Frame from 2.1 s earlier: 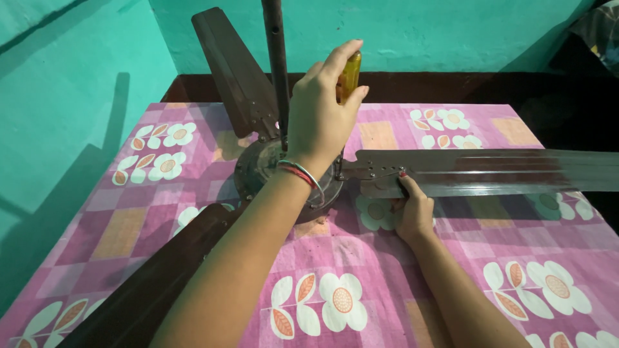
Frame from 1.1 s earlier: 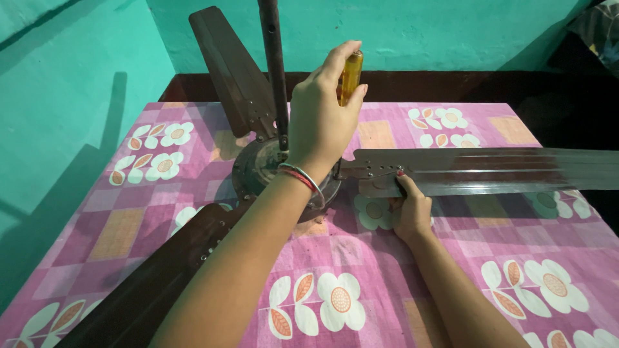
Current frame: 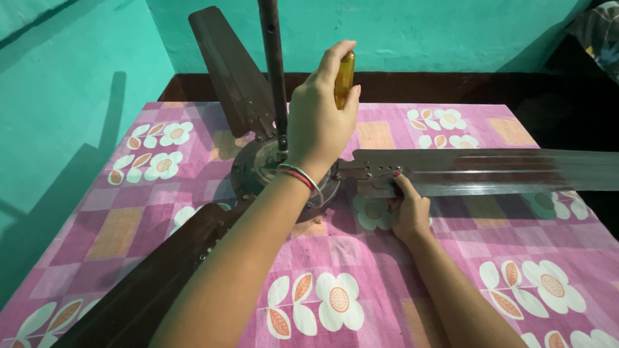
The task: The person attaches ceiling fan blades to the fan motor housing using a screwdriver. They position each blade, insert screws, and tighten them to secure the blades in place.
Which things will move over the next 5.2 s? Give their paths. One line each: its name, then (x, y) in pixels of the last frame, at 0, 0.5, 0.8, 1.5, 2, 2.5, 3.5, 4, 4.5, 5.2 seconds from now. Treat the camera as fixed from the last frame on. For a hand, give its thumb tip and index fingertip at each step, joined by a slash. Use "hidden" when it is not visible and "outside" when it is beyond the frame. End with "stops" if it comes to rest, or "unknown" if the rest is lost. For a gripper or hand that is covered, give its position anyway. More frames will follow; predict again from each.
left hand: (361, 86)/(351, 37) (361, 84)/(351, 32) (363, 88)/(353, 36) (360, 87)/(354, 36) (364, 88)/(351, 37) (364, 85)/(357, 37) (370, 84)/(366, 48) (365, 79)/(365, 42) stops

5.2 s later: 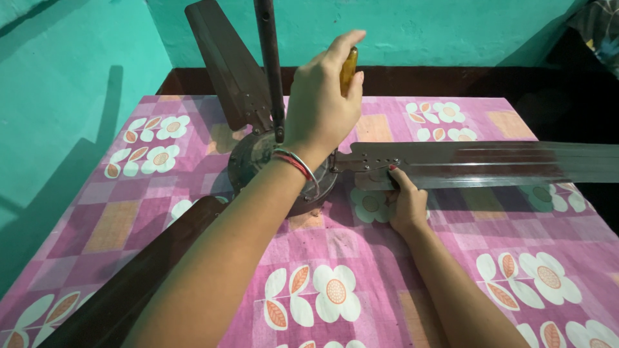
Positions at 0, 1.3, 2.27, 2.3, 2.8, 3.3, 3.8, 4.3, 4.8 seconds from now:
yellow-handled screwdriver: (344, 94) (348, 95) (332, 85) (332, 85) (351, 65) (329, 88) (298, 114) (297, 120) (307, 121)
left hand: (366, 70)/(364, 28) (362, 93)/(353, 27) (350, 75)/(338, 17) (351, 75)/(339, 17) (359, 62)/(354, 14) (350, 84)/(335, 14) (318, 114)/(297, 45) (319, 117)/(296, 48) (327, 121)/(302, 51)

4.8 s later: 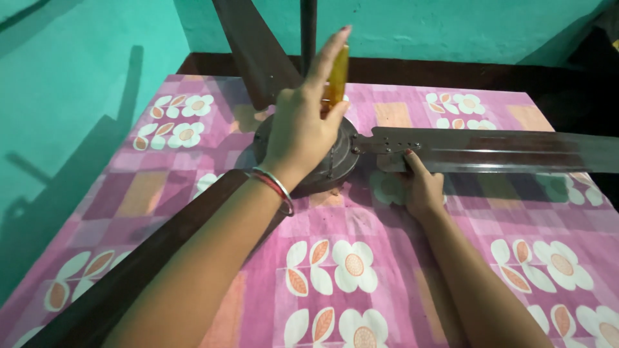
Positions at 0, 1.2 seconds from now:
yellow-handled screwdriver: (336, 100) (355, 236)
left hand: (353, 102)/(339, 29) (297, 81)/(294, 43)
right hand: (410, 152)/(406, 152) (378, 76)/(391, 135)

